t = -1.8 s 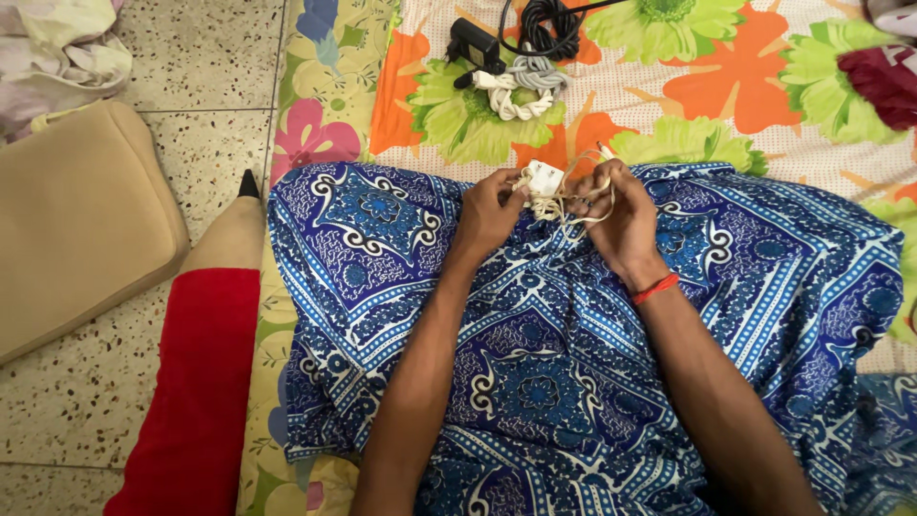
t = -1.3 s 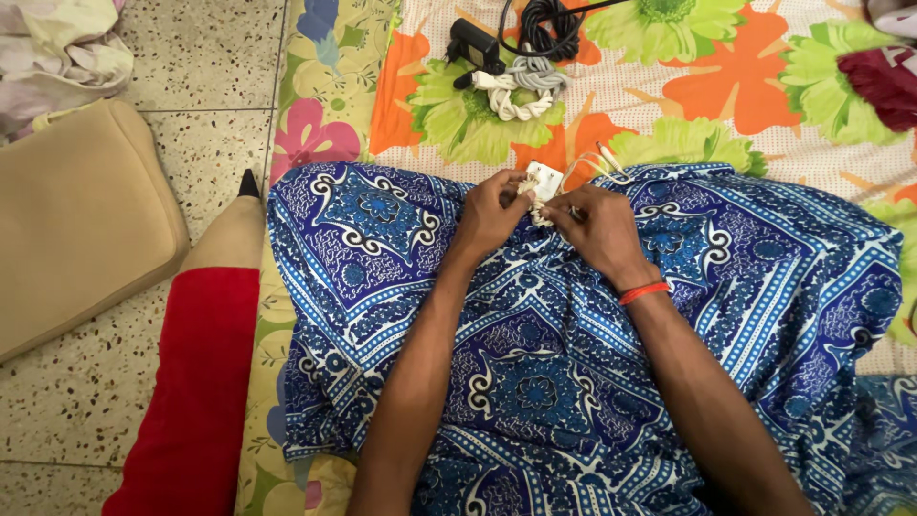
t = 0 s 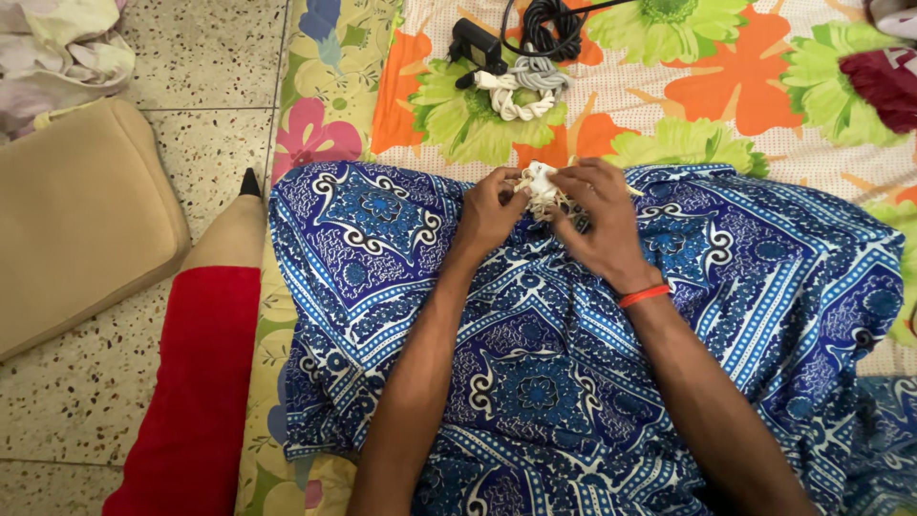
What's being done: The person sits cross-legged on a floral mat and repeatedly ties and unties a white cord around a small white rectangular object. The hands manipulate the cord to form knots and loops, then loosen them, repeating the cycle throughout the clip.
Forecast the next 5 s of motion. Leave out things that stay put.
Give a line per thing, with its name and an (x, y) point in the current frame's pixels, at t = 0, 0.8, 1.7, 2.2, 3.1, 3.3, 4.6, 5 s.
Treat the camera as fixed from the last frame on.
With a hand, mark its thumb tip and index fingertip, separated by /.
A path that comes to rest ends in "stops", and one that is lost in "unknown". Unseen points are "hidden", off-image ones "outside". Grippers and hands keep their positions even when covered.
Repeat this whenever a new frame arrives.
right hand: (554, 212)/(551, 179) (649, 158)/(642, 156) (558, 218)/(559, 212) (591, 181)/(590, 185) (534, 236)/(543, 186) (551, 219)/(546, 183) (659, 150)/(654, 151) (632, 193)/(618, 148)

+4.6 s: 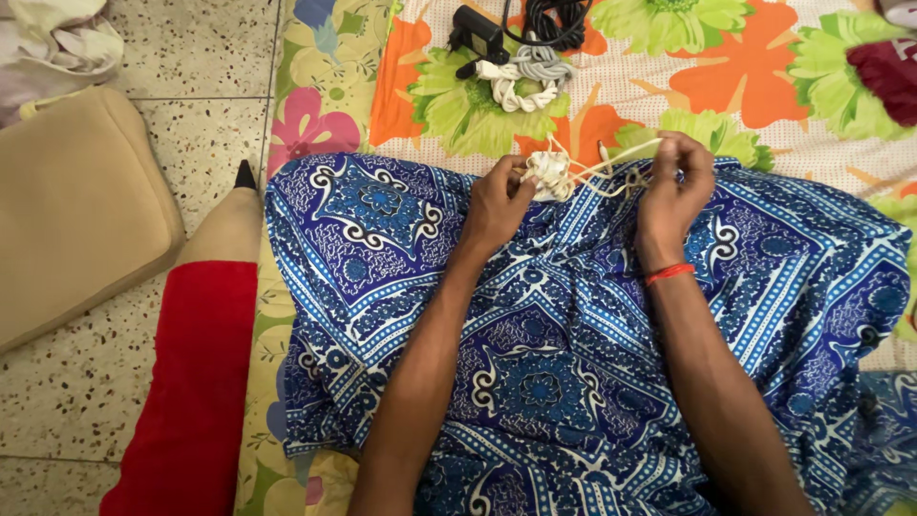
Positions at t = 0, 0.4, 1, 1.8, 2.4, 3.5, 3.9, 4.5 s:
right hand: (667, 142)/(661, 143) (640, 186)/(627, 139) (543, 211)/(542, 195) (557, 203)/(572, 187) (541, 223)/(561, 208) (585, 191)/(582, 185) (574, 201)/(572, 191) (536, 224)/(545, 210)

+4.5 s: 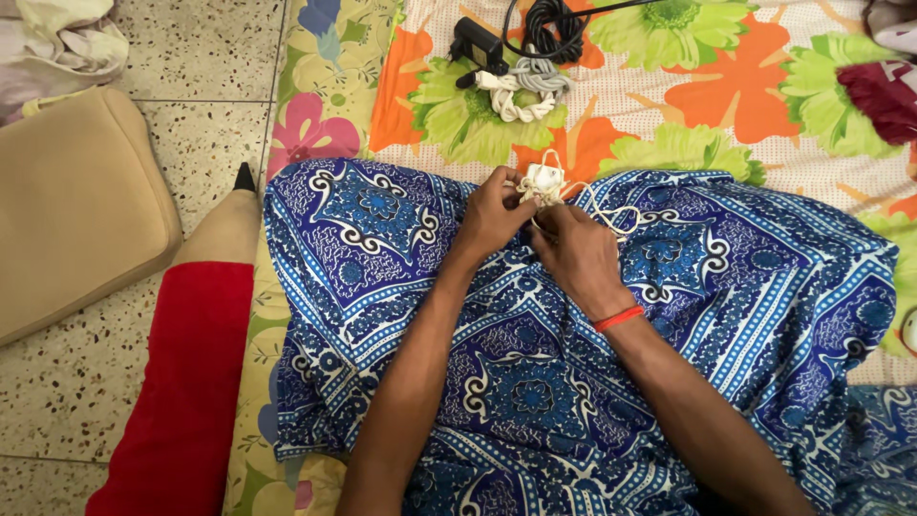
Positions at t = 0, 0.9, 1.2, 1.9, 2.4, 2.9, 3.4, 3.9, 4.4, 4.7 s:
left hand: (536, 200)/(520, 183) (536, 196)/(532, 185) (526, 197)/(521, 172) (531, 188)/(518, 171) (533, 187)/(521, 177) (526, 189)/(515, 175) (525, 190)/(519, 172) (508, 175)/(510, 162) (516, 179)/(515, 163) (516, 178)/(517, 160)
right hand: (534, 232)/(544, 219) (547, 219)/(551, 214) (539, 218)/(549, 213) (539, 217)/(543, 202) (551, 209)/(553, 205) (616, 176)/(615, 177) (549, 234)/(566, 198) (662, 156)/(664, 145) (633, 169)/(637, 158) (554, 205)/(551, 195)

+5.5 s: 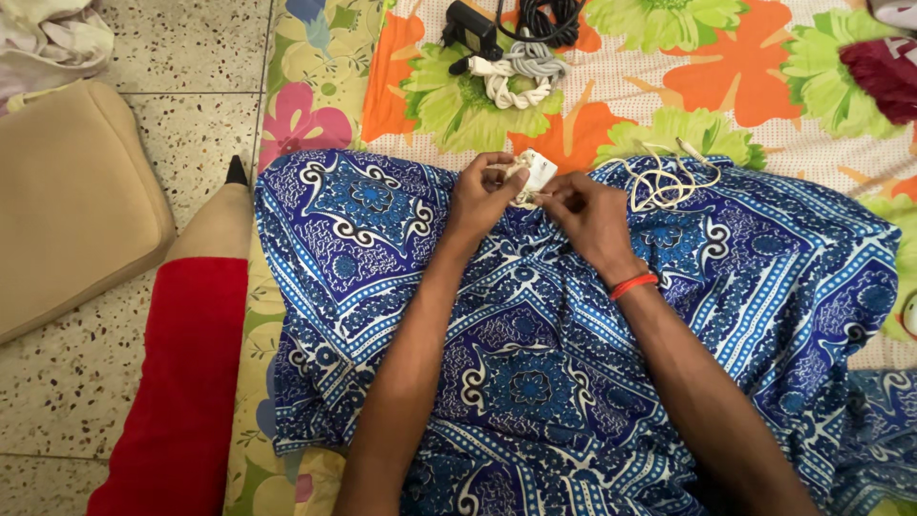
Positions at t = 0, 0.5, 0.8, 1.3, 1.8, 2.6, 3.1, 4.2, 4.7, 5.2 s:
left hand: (525, 175)/(514, 161) (525, 181)/(519, 176) (529, 186)/(520, 180) (526, 196)/(521, 174) (521, 181)/(522, 170) (518, 180)/(520, 172) (524, 182)/(521, 179) (533, 202)/(522, 172) (527, 202)/(520, 169) (521, 191)/(506, 154)
right hand: (540, 201)/(550, 194) (542, 204)/(540, 194) (546, 192)/(552, 191) (544, 201)/(547, 195) (556, 189)/(558, 180) (540, 201)/(546, 194) (539, 209)/(536, 199) (552, 191)/(556, 183) (565, 181)/(564, 165) (545, 197)/(549, 185)

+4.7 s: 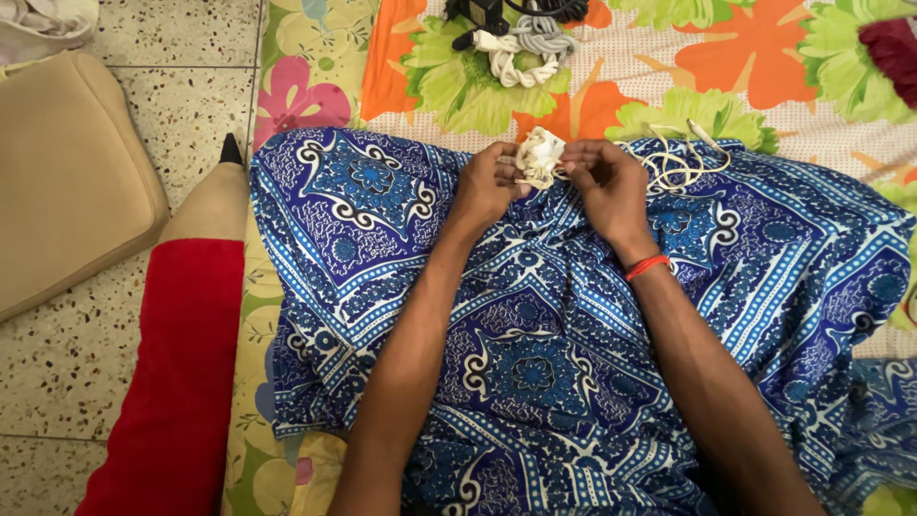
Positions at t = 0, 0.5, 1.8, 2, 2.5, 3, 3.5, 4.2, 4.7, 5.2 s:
left hand: (530, 188)/(524, 154) (524, 176)/(510, 137) (514, 178)/(524, 167) (515, 175)/(532, 171) (530, 183)/(534, 167) (523, 182)/(529, 163) (528, 182)/(531, 178) (512, 177)/(532, 170) (515, 181)/(523, 179) (500, 161)/(501, 155)
right hand: (570, 166)/(569, 150) (549, 182)/(554, 170) (554, 199)/(546, 190) (549, 198)/(561, 183) (549, 198)/(556, 192) (540, 210)/(541, 177) (539, 203)/(542, 188) (538, 201)/(541, 188) (537, 202)/(538, 184) (535, 193)/(542, 180)

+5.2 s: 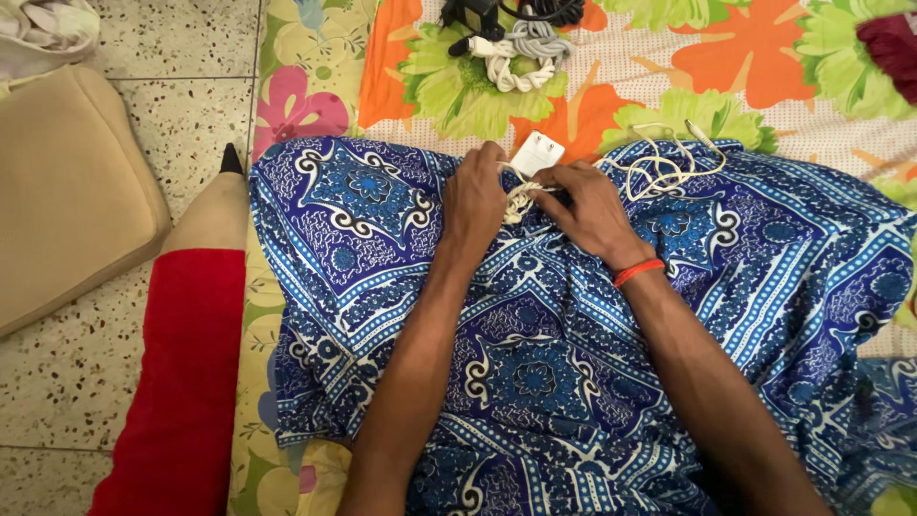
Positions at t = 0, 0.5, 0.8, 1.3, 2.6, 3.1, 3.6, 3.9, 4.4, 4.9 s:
left hand: (497, 166)/(498, 160) (521, 184)/(530, 175) (517, 182)/(529, 174) (528, 191)/(532, 179) (528, 197)/(528, 187) (533, 189)/(522, 179) (522, 187)/(524, 182) (522, 185)/(530, 179) (525, 189)/(529, 185) (530, 191)/(528, 184)
right hand: (533, 197)/(540, 184) (536, 203)/(541, 186) (546, 207)/(554, 198) (541, 199)/(546, 189) (546, 199)/(552, 187) (562, 187)/(571, 179) (551, 201)/(550, 183) (560, 196)/(562, 188) (565, 194)/(567, 181) (557, 194)/(561, 187)

